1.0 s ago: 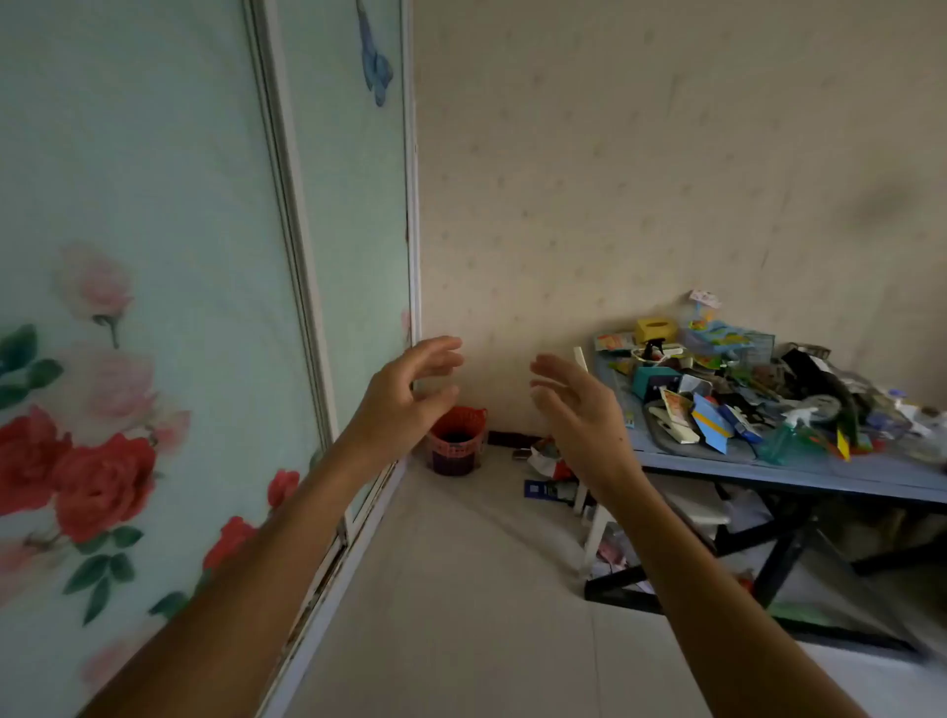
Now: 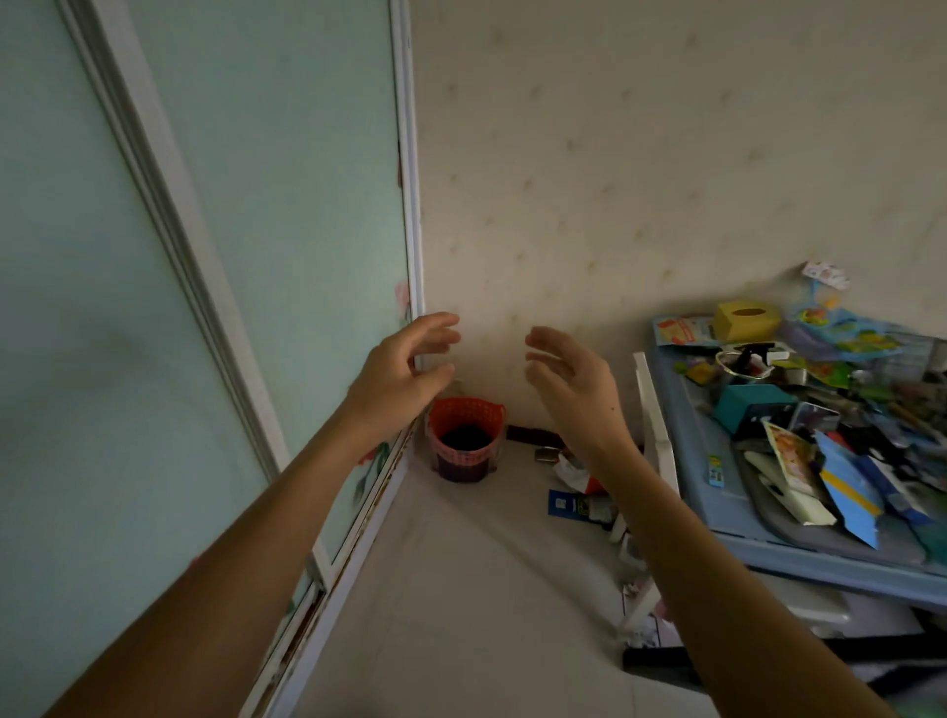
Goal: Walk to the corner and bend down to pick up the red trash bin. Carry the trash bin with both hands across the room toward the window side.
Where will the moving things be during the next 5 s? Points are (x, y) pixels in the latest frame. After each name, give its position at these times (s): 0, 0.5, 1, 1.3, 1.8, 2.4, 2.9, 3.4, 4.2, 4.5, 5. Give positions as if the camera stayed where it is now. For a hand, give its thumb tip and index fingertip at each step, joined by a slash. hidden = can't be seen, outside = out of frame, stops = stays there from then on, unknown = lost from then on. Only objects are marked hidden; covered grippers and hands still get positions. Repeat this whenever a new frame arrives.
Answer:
red perforated trash bin: (465, 438) (465, 438) (465, 438) (465, 438) (465, 438) (466, 438) (467, 430) (486, 365) (569, 292) (631, 275) (829, 380)
left hand: (454, 363)/(461, 317) (434, 265)/(441, 241) (457, 250)/(462, 235) (455, 259)/(459, 249) (448, 324)/(450, 318) (447, 401)/(435, 391) (453, 393)/(450, 379) (464, 323)/(473, 303) (541, 231)/(559, 217) (601, 208)/(631, 186) (795, 269)/(847, 241)
right hand: (531, 363)/(531, 326) (485, 267)/(490, 252) (492, 249)/(495, 239) (487, 260)/(489, 254) (482, 324)/(486, 324) (497, 409)/(504, 413) (500, 404)/(496, 402) (525, 332)/(525, 332) (629, 257)/(631, 259) (703, 247)/(709, 245) outside

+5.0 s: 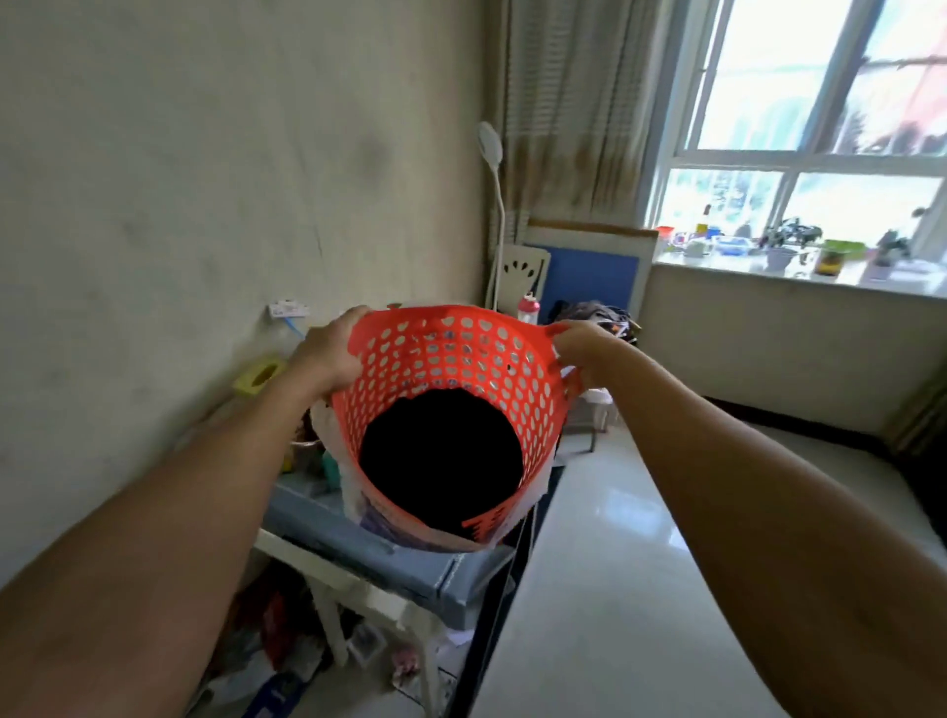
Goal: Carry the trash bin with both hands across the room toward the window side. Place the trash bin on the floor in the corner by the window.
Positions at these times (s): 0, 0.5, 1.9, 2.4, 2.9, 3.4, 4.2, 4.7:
red perforated trash bin: (447, 426) (720, 444) (930, 376) (933, 348) (937, 343) (912, 362) (865, 438) (867, 430)
left hand: (357, 358)/(369, 309) (665, 364)/(679, 332) (900, 315)/(908, 302) (910, 295)/(917, 285) (916, 300)/(924, 290) (890, 324)/(897, 316) (848, 406)/(850, 400) (857, 403)/(847, 393)
right hand: (547, 359)/(530, 353) (865, 411)/(836, 397) outside outside outside outside (916, 429)/(910, 426) (916, 420)/(915, 423)

